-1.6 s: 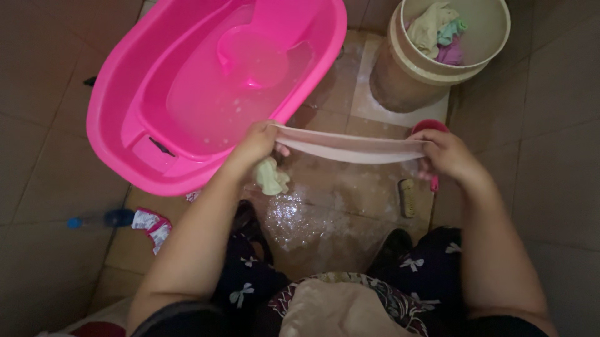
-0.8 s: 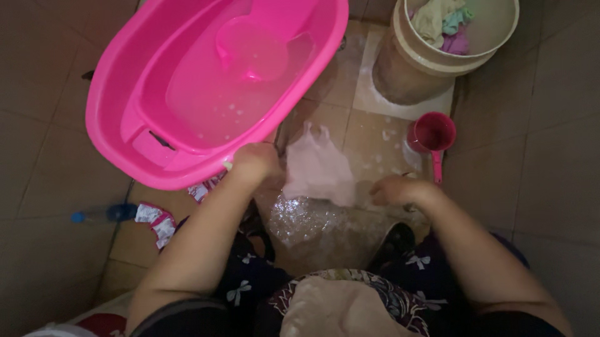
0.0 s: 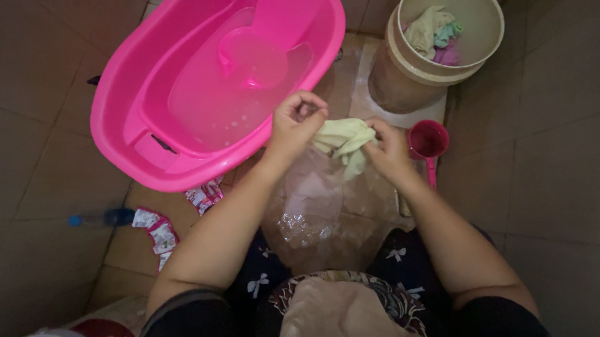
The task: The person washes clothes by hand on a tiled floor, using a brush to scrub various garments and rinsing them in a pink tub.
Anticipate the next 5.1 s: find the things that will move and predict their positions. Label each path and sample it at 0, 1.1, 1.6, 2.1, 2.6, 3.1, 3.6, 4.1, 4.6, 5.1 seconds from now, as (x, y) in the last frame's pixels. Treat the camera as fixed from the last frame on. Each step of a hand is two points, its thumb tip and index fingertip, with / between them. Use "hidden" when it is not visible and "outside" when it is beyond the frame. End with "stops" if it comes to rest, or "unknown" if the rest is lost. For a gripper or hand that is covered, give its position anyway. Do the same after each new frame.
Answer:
pale pink tank top: (312, 187) (312, 187) (312, 187) (312, 187) (312, 187) (312, 187) (312, 187) (312, 187) (350, 82) (354, 81)
pale yellow tank top: (345, 140) (355, 145) (348, 164) (345, 158) (346, 139) (351, 139) (372, 99) (350, 158) stops
scrub brush: (404, 205) (404, 205) (404, 205) (404, 205) (404, 205) (404, 205) (404, 205) (404, 205) (402, 174) (383, 162)
left hand: (325, 114)/(322, 107) (341, 133)/(340, 130) (334, 161)/(338, 158) (291, 155)/(284, 146) (269, 122)/(273, 117) (279, 104)/(273, 101) (321, 95)/(318, 97) (321, 202)/(321, 202) (341, 178)/(310, 163) (340, 179)/(305, 162)
right hand: (360, 140)/(358, 130) (372, 157)/(369, 146) (371, 169)/(373, 161) (382, 185)/(402, 176) (403, 164)/(412, 157) (404, 164)/(419, 158) (435, 125)/(434, 118) (384, 209)/(380, 204) (392, 188)/(406, 183) (385, 184)/(390, 165)

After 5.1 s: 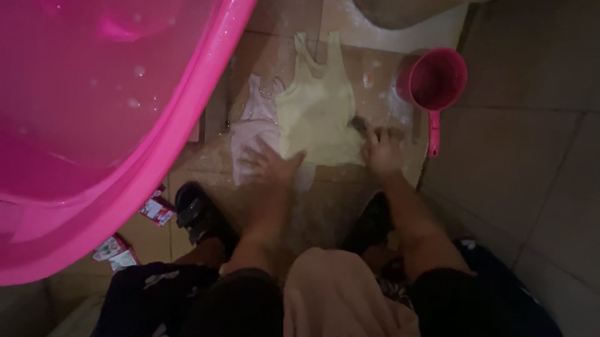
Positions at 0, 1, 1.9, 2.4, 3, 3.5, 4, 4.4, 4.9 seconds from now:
pale pink tank top: (257, 133) (208, 119) (167, 100) (148, 68) (168, 47) (186, 45) (216, 40) (224, 40) (196, 49)
pale yellow tank top: (317, 114) (309, 115) (322, 102) (316, 119) (319, 107) (314, 112) (323, 98) (326, 103) (315, 108)
scrub brush: (364, 129) (334, 88) (267, 139) (325, 78) (303, 117) (316, 60) (300, 127) (302, 135) (327, 74)
left hand: (306, 156)/(255, 137) (296, 164)/(243, 146) (291, 164)/(238, 141) (288, 153)/(248, 116) (286, 155)/(256, 106) (284, 154)/(255, 106) (283, 153)/(254, 106) (283, 153)/(261, 107) (284, 152)/(260, 111)
right hand: (366, 152)/(373, 126) (328, 90)/(339, 104) (273, 151)/(258, 146) (320, 82)/(323, 97) (308, 115)/(307, 109) (303, 84)/(307, 78) (308, 111)/(305, 105) (318, 101)/(326, 97) (308, 88)/(314, 88)

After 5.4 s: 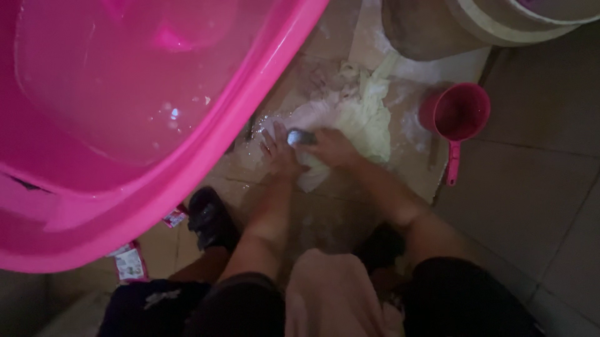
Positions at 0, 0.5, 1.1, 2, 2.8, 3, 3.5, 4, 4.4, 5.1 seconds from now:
pale yellow tank top: (362, 122) (355, 134) (381, 127) (318, 124) (329, 124) (338, 121) (337, 134) (360, 126) (379, 95) outside
scrub brush: (305, 138) (397, 126) (419, 155) stops
large pink plastic tub: (122, 94) (122, 94) (122, 94) (122, 94) (122, 94) (122, 94) (122, 94) (122, 94) (122, 94) (81, 78)
left hand: (308, 171)/(280, 127) (312, 172)/(303, 135) (383, 157)/(384, 143) (304, 158)/(319, 172) (313, 159)/(332, 159) (321, 165)/(333, 165) (336, 206)/(324, 193) (353, 204)/(361, 184) (352, 155)/(336, 130) (195, 159)/(165, 114)
right hand: (314, 131)/(315, 119) (385, 138)/(394, 144) (392, 143)/(417, 134) (293, 205)/(302, 198) (309, 203)/(325, 201) (342, 180)/(352, 190) (332, 198)/(328, 183) (351, 157)/(343, 154) (441, 136)/(400, 126) (253, 136)/(263, 102)

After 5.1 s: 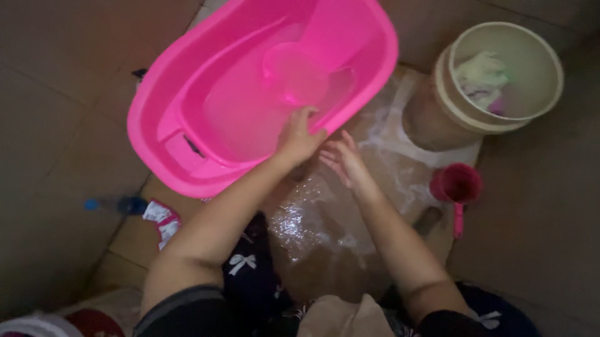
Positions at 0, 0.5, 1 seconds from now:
large pink plastic tub: (262, 95) (269, 84) (280, 81)
left hand: (322, 129)/(316, 108) (308, 100)/(299, 85) (206, 75)/(171, 50)
right hand: (337, 140)/(341, 129) (318, 125)/(324, 116) (318, 114)/(329, 104)

